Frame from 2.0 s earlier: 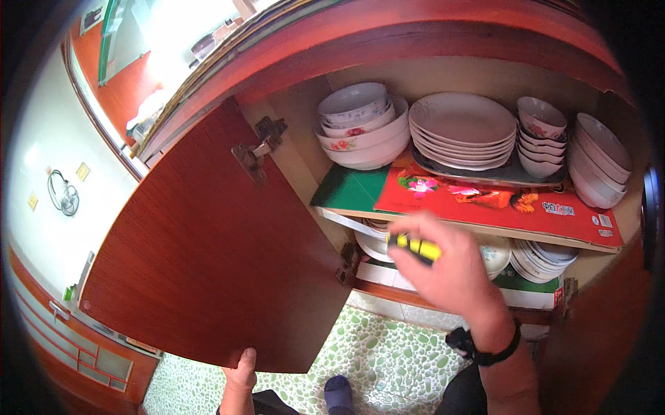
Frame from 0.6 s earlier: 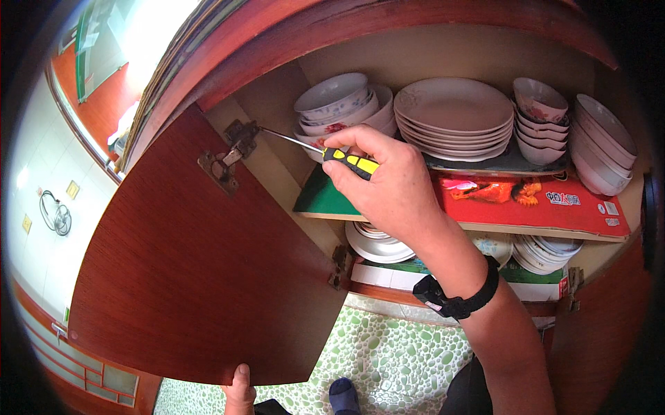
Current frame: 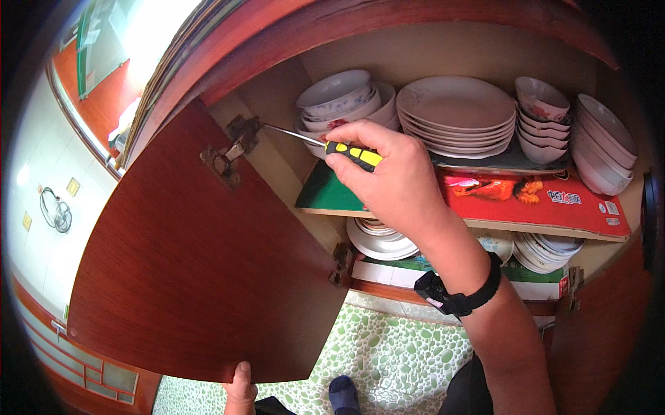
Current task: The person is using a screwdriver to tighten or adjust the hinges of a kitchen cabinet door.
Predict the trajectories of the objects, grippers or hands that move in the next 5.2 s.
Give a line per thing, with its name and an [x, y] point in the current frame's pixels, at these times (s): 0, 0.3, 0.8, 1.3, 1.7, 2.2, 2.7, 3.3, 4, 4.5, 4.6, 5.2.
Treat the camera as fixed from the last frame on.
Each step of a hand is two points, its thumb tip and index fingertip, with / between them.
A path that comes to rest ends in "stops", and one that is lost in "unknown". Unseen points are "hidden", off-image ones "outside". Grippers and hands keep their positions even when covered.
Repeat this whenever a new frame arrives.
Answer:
yellow and black screwdriver: [341, 150] [327, 124] [323, 108] [330, 103] [327, 110] [336, 107] [344, 159] [338, 150] [335, 149] [335, 148] [335, 149] [335, 157]
right hand: [333, 157]/[335, 138] [327, 128]/[328, 116] [323, 114]/[324, 104] [331, 113]/[329, 101] [320, 124]/[318, 112] [327, 118]/[331, 102] [333, 167]/[337, 149] [326, 160]/[331, 142] [324, 157]/[330, 141] [324, 157]/[331, 141] [323, 158]/[330, 140] [327, 163]/[333, 147]

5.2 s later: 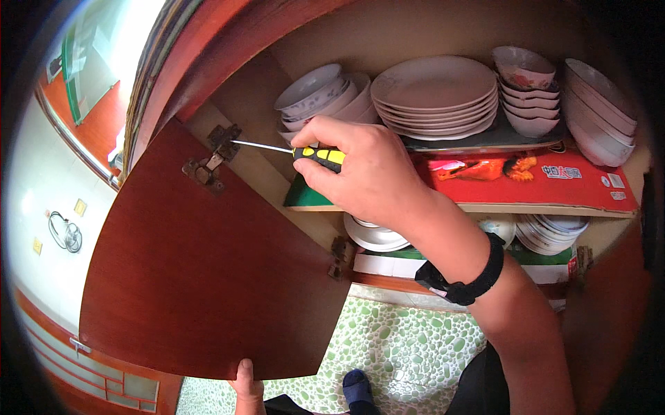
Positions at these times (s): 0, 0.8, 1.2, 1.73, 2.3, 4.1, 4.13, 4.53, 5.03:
yellow and black screwdriver: [310, 155] [307, 164] [307, 164] [310, 159] [312, 160] [309, 160] [309, 161] [305, 152] [284, 127]
red-brown wooden cabinet door: [206, 268] [196, 279] [196, 279] [201, 270] [202, 268] [200, 270] [200, 270] [205, 270] [219, 271]
left hand: [246, 362]/[223, 332] [244, 372]/[223, 341] [245, 373]/[224, 342] [248, 367]/[226, 337] [248, 367]/[226, 337] [249, 369]/[226, 337] [249, 370]/[226, 337] [255, 368]/[233, 337] [265, 364]/[244, 334]
right hand: [302, 162]/[307, 146] [309, 171]/[313, 156] [311, 171]/[310, 154] [308, 163]/[312, 151] [313, 168]/[311, 150] [307, 168]/[312, 155] [307, 168]/[312, 155] [308, 154]/[303, 144] [278, 140]/[292, 134]

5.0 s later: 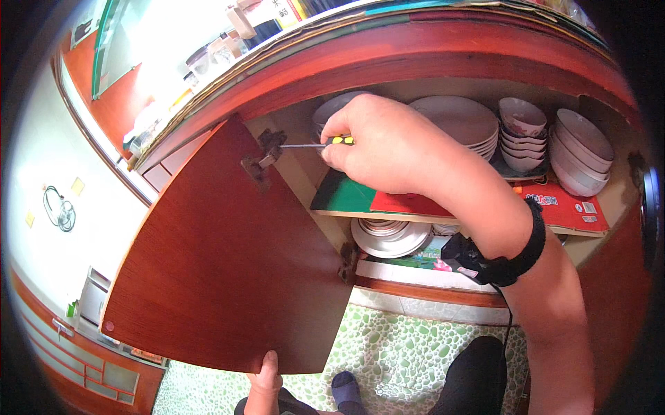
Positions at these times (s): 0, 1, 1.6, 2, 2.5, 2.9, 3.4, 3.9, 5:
yellow and black screwdriver: [335, 142] [326, 146] [325, 142] [342, 142] [321, 144] [342, 141] [336, 142] [335, 142] [340, 147]
left hand: [272, 356]/[252, 327] [276, 354]/[257, 328] [280, 353]/[262, 328] [281, 351]/[266, 330] [283, 352]/[270, 334] [286, 355]/[279, 342] stops
right hand: [331, 153]/[337, 148] [339, 159]/[338, 141] [335, 151]/[335, 152] [340, 152]/[341, 146] [342, 153]/[346, 147] [355, 148]/[340, 134] [348, 154]/[340, 142] [344, 154]/[343, 146] [339, 157]/[340, 149]

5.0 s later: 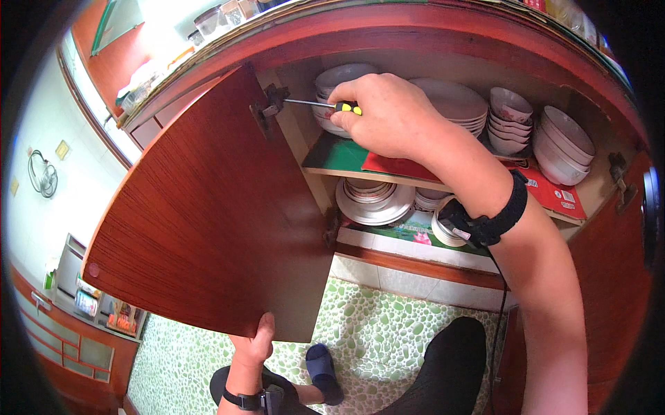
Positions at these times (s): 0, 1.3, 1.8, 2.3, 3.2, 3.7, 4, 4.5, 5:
yellow and black screwdriver: [343, 107] [462, 241] [477, 224] [474, 215] [341, 356] [396, 278] [380, 266] [380, 271] [381, 273]
red-brown wooden cabinet door: [220, 218] [369, 155] [369, 155] [369, 155] [228, 227] [225, 234] [220, 232] stops
left hand: [264, 319]/[259, 305] [406, 297]/[395, 286] [401, 296]/[392, 292] [405, 302]/[398, 296] [301, 335]/[307, 333] [304, 339]/[276, 313] [263, 336]/[239, 310] [238, 324]/[226, 306] [239, 323]/[223, 307]
right hand: [341, 116]/[342, 110] [443, 236]/[449, 227] [461, 215]/[463, 200] [452, 210]/[459, 196] [323, 351]/[339, 345] [392, 289]/[392, 270] [381, 274]/[381, 260] [380, 279]/[379, 265] [383, 280]/[381, 267]

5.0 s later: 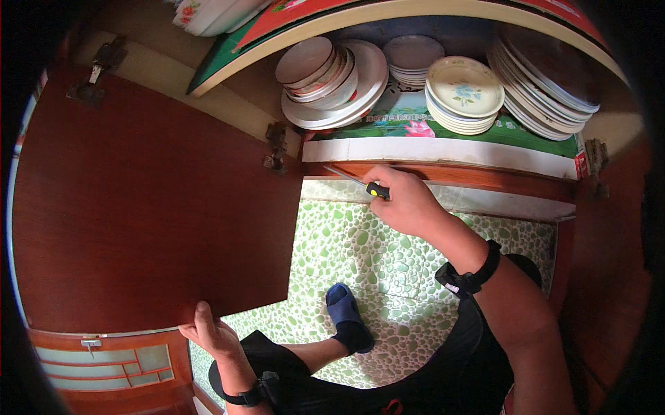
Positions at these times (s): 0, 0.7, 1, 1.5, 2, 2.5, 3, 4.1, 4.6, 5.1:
yellow and black screwdriver: [374, 190] [354, 293] [360, 296] [444, 198] [440, 206] [316, 323] [358, 200] [352, 143] [347, 144] [347, 146]
red-brown wooden cabinet door: [158, 207] [136, 222] [136, 217] [202, 79] [196, 71] [127, 220] [141, 205] [160, 209] stops
left hand: [202, 304]/[186, 289] [295, 355]/[268, 283] [305, 329]/[304, 282] [323, 311]/[311, 300] [320, 309]/[307, 297] [272, 338]/[216, 288] [191, 301]/[163, 276] [162, 295]/[158, 268] stops
right hand: [378, 198]/[372, 181] [326, 334]/[318, 286] [334, 302]/[326, 270] [405, 200]/[425, 187] [409, 194]/[420, 183] [312, 325]/[329, 312] [362, 216]/[358, 187] [348, 147]/[347, 136] stops

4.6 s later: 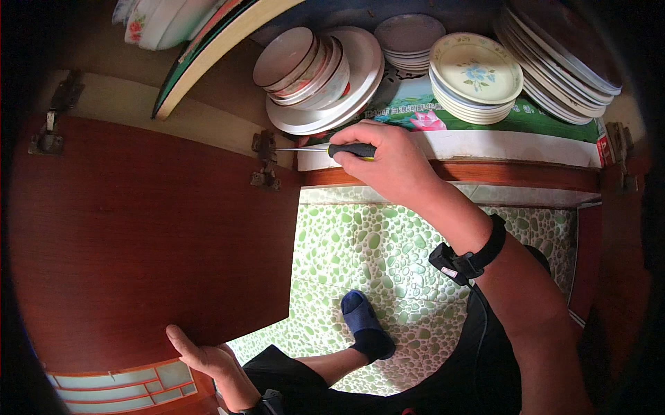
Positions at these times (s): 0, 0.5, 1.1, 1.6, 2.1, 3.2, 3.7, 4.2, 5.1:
yellow and black screwdriver: [343, 149] [343, 151] [342, 151] [335, 144] [337, 146] [320, 146] [328, 147] [378, 292] [482, 120]
red-brown wooden cabinet door: [154, 241] [155, 243] [154, 243] [157, 242] [165, 241] [155, 238] [154, 238] [103, 253] [193, 52]
left hand: [165, 332]/[161, 303] [168, 332]/[159, 306] [164, 332]/[160, 303] [168, 333]/[163, 305] [170, 335]/[164, 307] [177, 337]/[168, 302] [189, 340]/[174, 307] [367, 340]/[338, 304] [404, 296]/[391, 277]
right hand: [341, 155]/[338, 140] [341, 156]/[339, 141] [340, 156]/[338, 141] [327, 154]/[335, 151] [327, 151]/[333, 146] [344, 151]/[325, 143] [350, 153]/[334, 144] [332, 340]/[305, 267] [431, 115]/[424, 79]

